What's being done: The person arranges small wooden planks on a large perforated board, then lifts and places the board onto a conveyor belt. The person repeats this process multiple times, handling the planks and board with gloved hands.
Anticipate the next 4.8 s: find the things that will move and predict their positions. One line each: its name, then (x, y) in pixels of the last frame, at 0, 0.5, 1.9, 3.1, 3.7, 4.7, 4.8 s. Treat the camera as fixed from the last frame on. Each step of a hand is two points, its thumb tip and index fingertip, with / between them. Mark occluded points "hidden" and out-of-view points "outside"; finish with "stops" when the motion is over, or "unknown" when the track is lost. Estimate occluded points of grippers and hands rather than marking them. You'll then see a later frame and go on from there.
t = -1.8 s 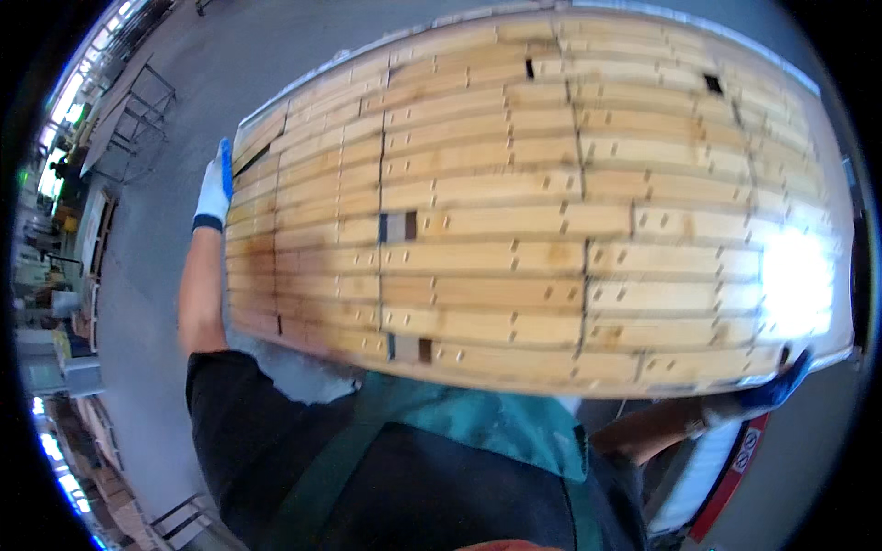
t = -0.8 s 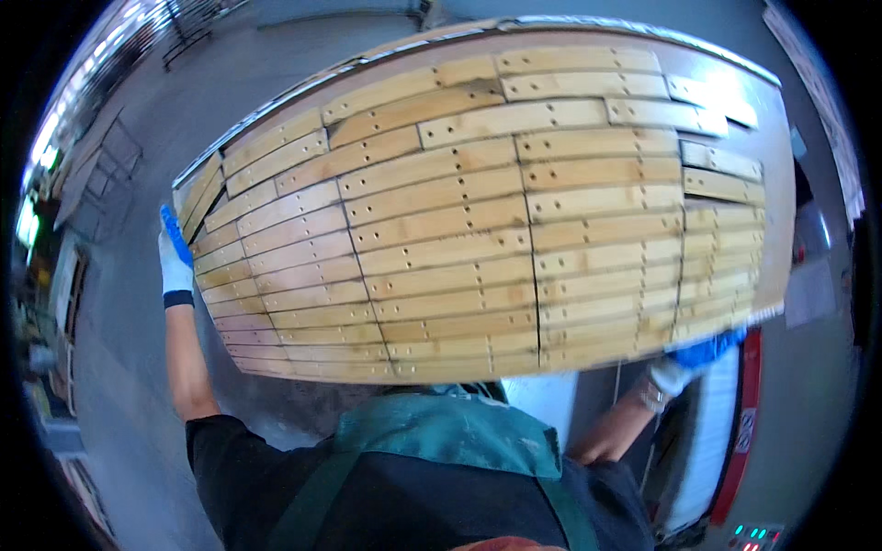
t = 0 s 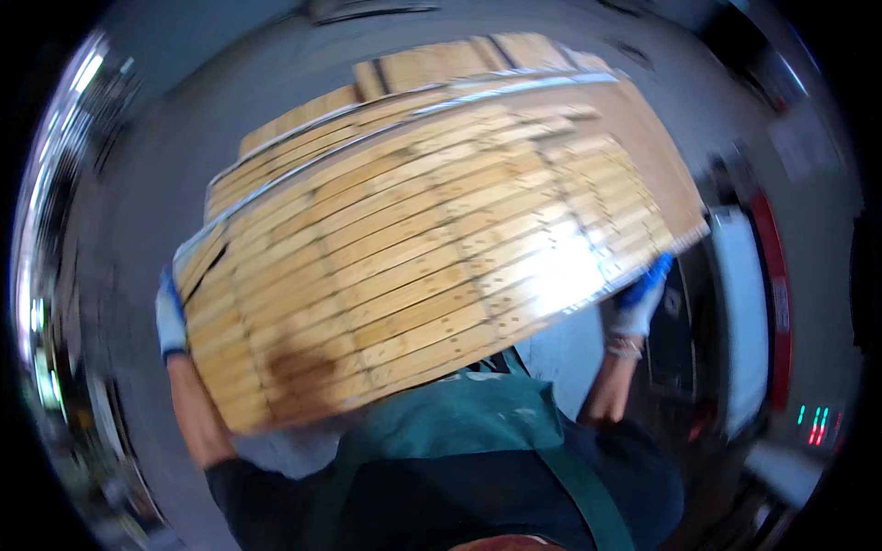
large board covered with light wooden planks: (420, 248) (431, 235) (440, 240) stops
left hand: (166, 269)/(186, 263) (202, 221)/(189, 209) (215, 238)/(219, 217) (223, 223)/(222, 203) (269, 215)/(275, 185) (434, 158)/(420, 126) (425, 159)/(409, 130)
right hand: (669, 255)/(655, 237) (678, 253)/(690, 259) (283, 226)/(271, 179) (244, 282)/(244, 226) (589, 130)/(582, 107) (491, 131)/(490, 102) (481, 134)/(480, 104)

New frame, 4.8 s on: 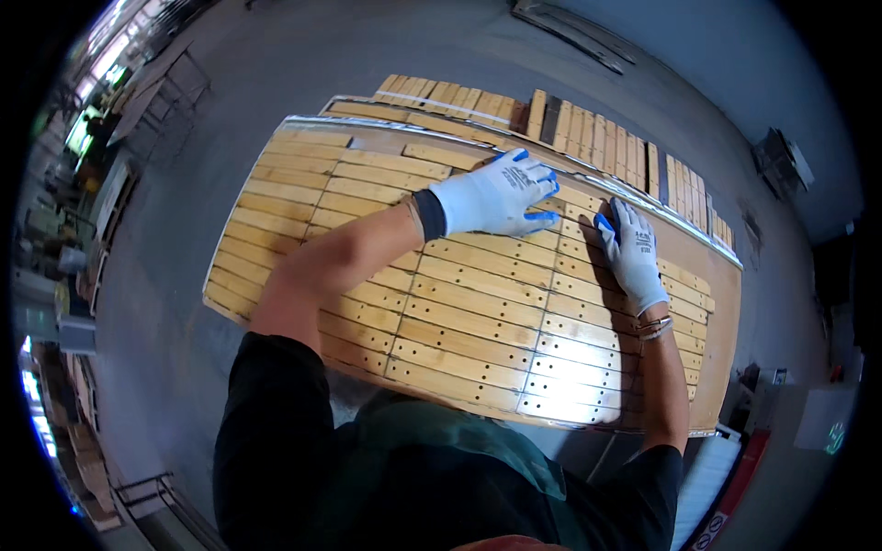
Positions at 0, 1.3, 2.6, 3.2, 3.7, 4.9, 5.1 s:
pair of small wooden planks: hidden hidden hidden hidden (704, 482) (653, 208) (675, 227)
left hand: (551, 221)/(551, 183) (436, 187)/(450, 149) (576, 323)/(572, 282) (594, 340)/(597, 303) (614, 322)/(625, 290) (591, 235)/(593, 200) (587, 229)/(593, 200)
right hand: (601, 225)/(615, 198) (656, 283)/(686, 255) (628, 492)/(638, 498) (614, 495)/(620, 496) (681, 503)/(703, 473) (660, 224)/(655, 198) (682, 240)/(677, 224)

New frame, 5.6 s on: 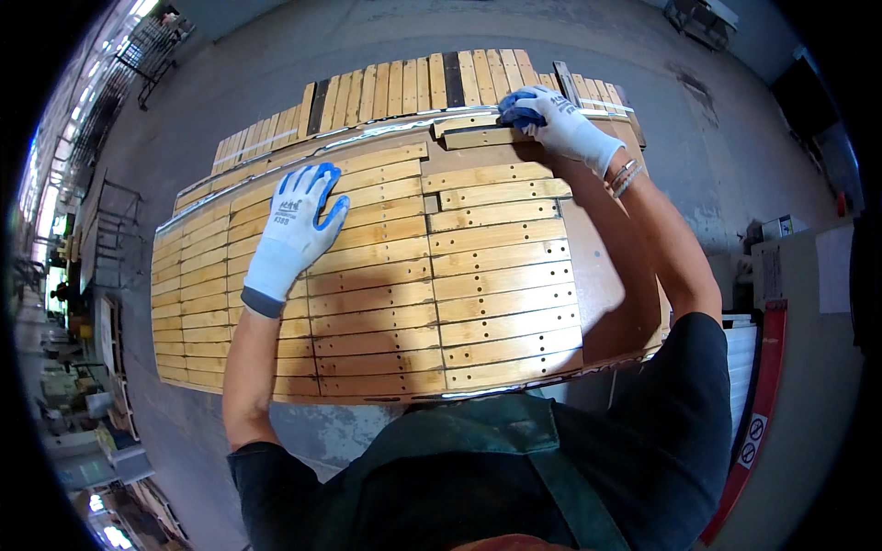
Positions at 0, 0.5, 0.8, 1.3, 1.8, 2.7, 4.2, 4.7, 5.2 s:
large board covered with light wooden planks: (379, 255) (379, 255) (379, 255) (379, 255) (379, 255) (328, 276) (381, 264) (381, 226) (366, 254)
pair of small wooden planks: (482, 131) (483, 141) (480, 142) (478, 150) (482, 147) hidden hidden hidden hidden
left hand: (341, 201)/(335, 172) (340, 202)/(333, 172) (340, 202)/(333, 172) (407, 187)/(404, 143) (397, 186)/(394, 145) (155, 236)/(164, 238) (171, 228)/(170, 222) (167, 212)/(177, 215) (180, 214)/(194, 214)
right hand: (522, 130)/(505, 116) (508, 155)/(506, 137) (491, 161)/(486, 111) (519, 165)/(532, 119) (574, 182)/(572, 147) (651, 363)/(637, 349) (559, 381)/(567, 351) (563, 350)/(570, 322) (529, 377)/(533, 333)

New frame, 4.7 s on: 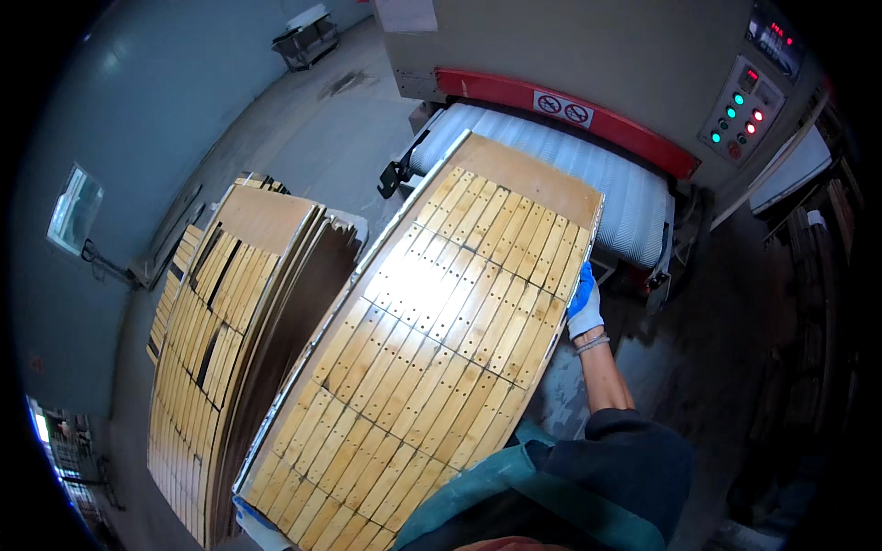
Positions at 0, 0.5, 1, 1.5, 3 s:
large board covered with light wooden planks: (427, 331) (440, 363) (430, 397) (398, 451) (380, 482)
left hand: (235, 501)/(246, 500) (249, 494)/(259, 488) (268, 492)/(275, 484) (267, 497)/(290, 494) (288, 491)/(306, 491)
right hand: (582, 260)/(566, 250) (590, 278)/(563, 267) (472, 515)/(450, 515) (480, 513)/(466, 516) (483, 527)/(468, 501)

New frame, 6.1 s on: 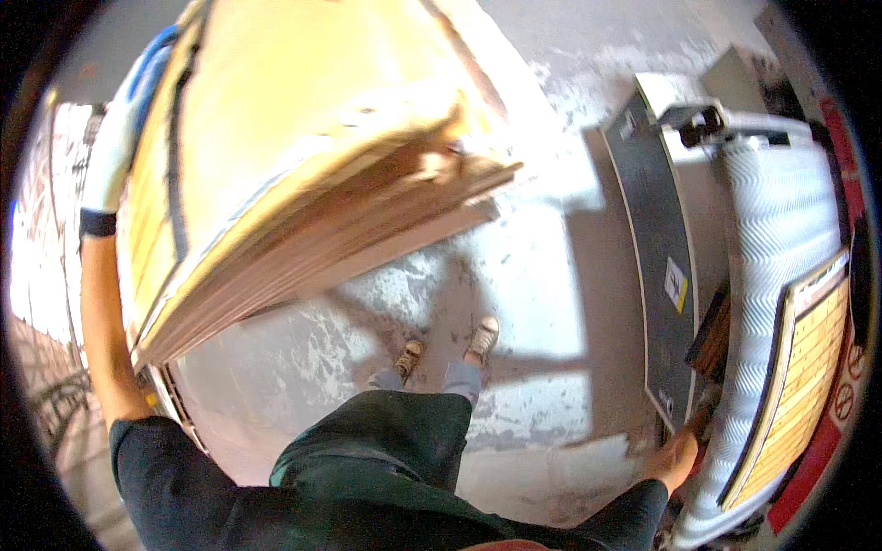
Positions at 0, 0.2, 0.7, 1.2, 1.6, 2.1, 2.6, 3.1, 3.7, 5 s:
large board with light and dark planks: (172, 138) (172, 138) (172, 138) (172, 138) (172, 138) (172, 138) (172, 138) (172, 138) (195, 225) (174, 234)
small wooden plank: hidden hidden (572, 411) outside outside (244, 5) (242, 13) (242, 13) (242, 13) hidden
left hand: (165, 70)/(176, 40) (174, 63)/(183, 34) (211, 69)/(206, 28) (179, 168)/(197, 101) (197, 46)/(200, 19) (211, 56)/(210, 27) (227, 50)/(227, 26) (156, 91)/(166, 55) (100, 242)/(113, 244) (93, 249)/(110, 247)
right hand: (683, 448)/(685, 437) (683, 438)/(677, 425) (570, 429)/(571, 425) outside outside (227, 18)/outside (256, 148)/(264, 44) (459, 120)/(502, 37) (496, 193)/(501, 182) (415, 257)/(452, 204)

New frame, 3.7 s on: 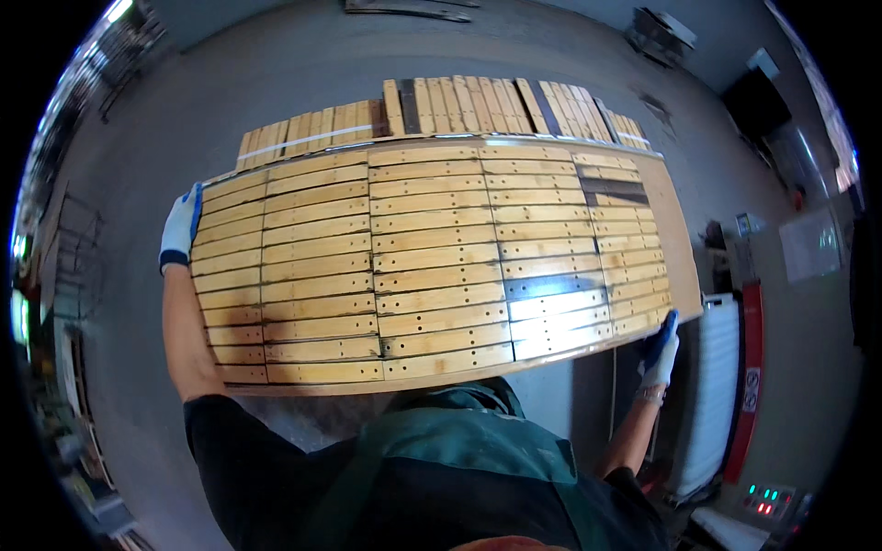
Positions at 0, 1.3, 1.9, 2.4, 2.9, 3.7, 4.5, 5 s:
large board with light and dark planks: (441, 255) (437, 255) (475, 249) (468, 225) (451, 252) (409, 275) (373, 262) (387, 268)
left hand: (195, 183)/(198, 196) (179, 184)/(200, 198) (163, 216)/(163, 208) (170, 198)/(175, 189) (187, 202)/(201, 199) (203, 208)/(208, 233) (217, 191)/(227, 218) (226, 186)/(240, 211)
right hand: (674, 311)/(656, 304) (656, 326)/(651, 310) (645, 324)/(637, 307) (641, 323)/(635, 302) (637, 345)/(632, 317) (388, 412)/(382, 391) (321, 409)/(317, 379) (333, 416)/(334, 382)

